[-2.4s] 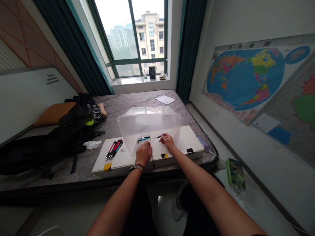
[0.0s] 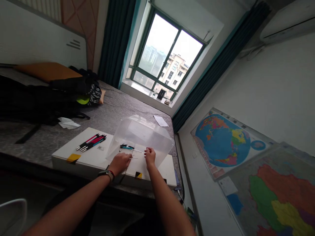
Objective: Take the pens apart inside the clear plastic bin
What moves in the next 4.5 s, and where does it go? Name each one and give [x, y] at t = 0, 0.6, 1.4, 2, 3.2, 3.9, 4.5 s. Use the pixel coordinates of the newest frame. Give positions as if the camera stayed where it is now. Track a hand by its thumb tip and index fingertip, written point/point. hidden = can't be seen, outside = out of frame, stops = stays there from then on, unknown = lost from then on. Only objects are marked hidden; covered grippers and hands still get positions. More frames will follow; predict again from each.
white pen with black grip: [138, 151] [133, 155] [133, 152] [134, 155] [132, 152] [135, 152] [136, 152]
left hand: [131, 158]/[131, 159] [131, 159]/[133, 157] [130, 157]/[130, 158] [130, 157]/[130, 158] [132, 156]/[130, 156] [129, 156]/[131, 151] [131, 156]/[132, 148]
right hand: [147, 149]/[145, 148] [134, 154]/[134, 154] [139, 147]/[137, 146] [138, 153]/[137, 154] [131, 149]/[134, 153] [141, 152]/[141, 153] [142, 153]/[142, 154]

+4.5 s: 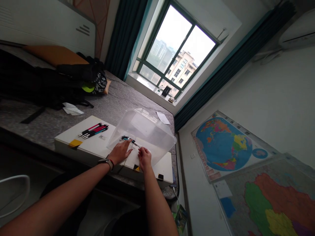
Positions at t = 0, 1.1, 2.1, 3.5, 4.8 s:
left hand: [131, 149]/[133, 141] [131, 150]/[133, 149] [132, 151]/[132, 149] [133, 152]/[137, 148] [98, 133]/[100, 129]
right hand: [142, 147]/[142, 148] [147, 148]/[143, 146] [139, 152]/[139, 147] [145, 149]/[144, 148] [146, 148]/[147, 155]

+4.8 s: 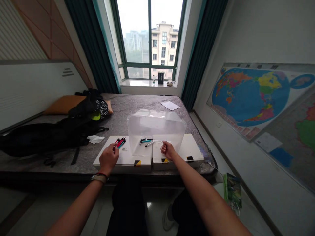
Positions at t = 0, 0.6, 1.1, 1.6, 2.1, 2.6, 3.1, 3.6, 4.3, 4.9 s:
teal pen with black grip: [121, 144] [121, 144] [121, 144] [120, 144] [121, 143] [136, 154] [153, 147] [153, 147] [156, 147] [156, 147]
left hand: [117, 148]/[118, 144] [131, 157]/[132, 151] [132, 158]/[133, 152] [122, 148]/[120, 148] [125, 146]/[121, 148] [142, 160]/[139, 156] [156, 149]/[156, 147] [154, 150]/[155, 147] stops
right hand: [163, 141]/[166, 146] [165, 141]/[168, 146] [165, 141]/[169, 146] [165, 141]/[165, 143] [166, 141]/[164, 142] [166, 141]/[164, 142] [160, 142]/[162, 147] [160, 141]/[160, 149] [163, 140]/[163, 148] [163, 141]/[162, 148]

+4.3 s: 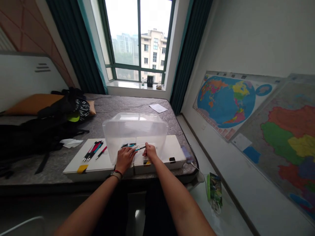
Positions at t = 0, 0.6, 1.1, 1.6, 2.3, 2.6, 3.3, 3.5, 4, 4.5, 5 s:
right hand: [146, 142]/[145, 149] [145, 142]/[145, 149] [145, 142]/[145, 150] [146, 142]/[146, 149] [146, 142]/[146, 149] [146, 141]/[146, 148] [146, 141]/[145, 148] [142, 144]/[144, 149] [147, 141]/[145, 148] [138, 148]/[137, 149] [138, 148]/[138, 149]

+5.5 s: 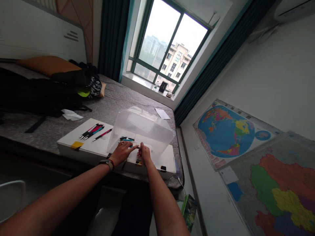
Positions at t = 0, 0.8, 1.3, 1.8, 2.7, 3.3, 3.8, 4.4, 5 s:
left hand: [130, 149]/[138, 146] [134, 149]/[135, 146] [134, 148]/[133, 147] [134, 149]/[133, 147] [133, 147]/[131, 149] [135, 149]/[132, 147] stops
right hand: [142, 142]/[140, 149] [140, 143]/[139, 149] [140, 144]/[139, 148] [140, 144]/[139, 148] [147, 142]/[144, 144] [139, 144]/[140, 150] [142, 143]/[142, 149] stops

